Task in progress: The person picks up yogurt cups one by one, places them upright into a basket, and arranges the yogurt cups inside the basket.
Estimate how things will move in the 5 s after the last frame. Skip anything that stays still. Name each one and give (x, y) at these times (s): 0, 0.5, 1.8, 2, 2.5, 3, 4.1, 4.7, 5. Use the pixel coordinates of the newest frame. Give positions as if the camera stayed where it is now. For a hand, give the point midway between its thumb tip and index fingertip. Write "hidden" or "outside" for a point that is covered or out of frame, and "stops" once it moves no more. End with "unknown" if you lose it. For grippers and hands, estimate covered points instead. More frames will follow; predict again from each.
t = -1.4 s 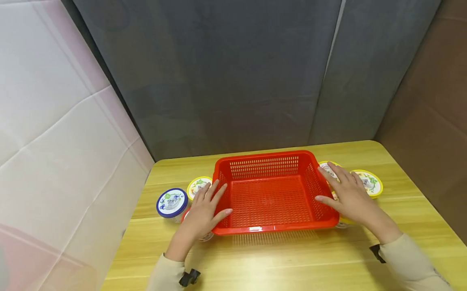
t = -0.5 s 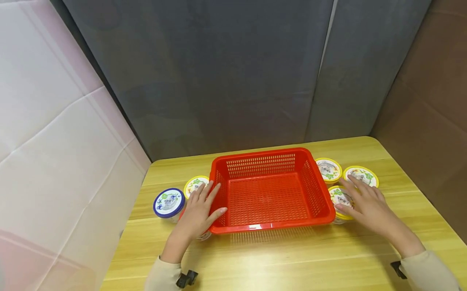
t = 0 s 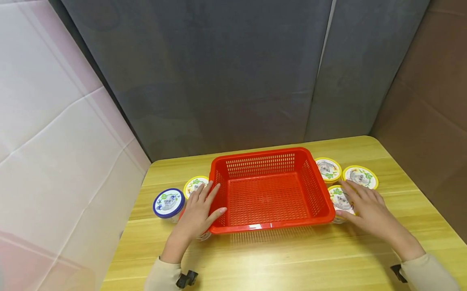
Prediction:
yogurt cup with yellow lid: (341, 200) (341, 201) (345, 200) (345, 200) (346, 194) (348, 190) (346, 177) (333, 174) (322, 173)
right hand: (326, 196) (324, 200) (330, 198) (331, 198) (333, 193) (333, 189) (332, 176) (319, 173) (307, 172)

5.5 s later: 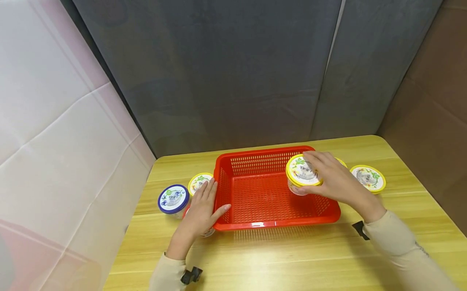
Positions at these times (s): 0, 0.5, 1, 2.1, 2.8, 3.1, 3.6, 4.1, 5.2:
yogurt cup with yellow lid: (304, 174) (283, 176) (272, 184) (248, 199) (242, 202) stops
right hand: (290, 173) (269, 177) (259, 183) (234, 199) (228, 201) (226, 202) (225, 203) (225, 204) (231, 202)

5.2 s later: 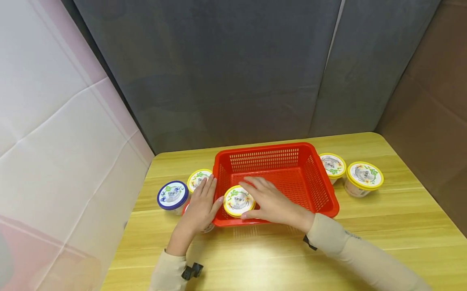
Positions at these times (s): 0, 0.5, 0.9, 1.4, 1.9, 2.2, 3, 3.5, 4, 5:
yogurt cup with yellow lid: (364, 178) (364, 178) (364, 178) (364, 178) (364, 178) (364, 178) (360, 177) (361, 177) (362, 174) (365, 161)
right hand: (230, 199) (237, 197) (257, 181) (293, 164) (322, 165) (333, 167) (347, 174) (349, 175) (350, 172) (354, 160)

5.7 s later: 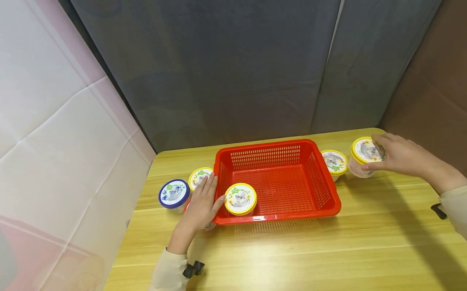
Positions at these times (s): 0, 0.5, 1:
yogurt cup with yellow lid: (366, 154) (357, 150) hidden
right hand: (355, 153) (346, 149) unknown

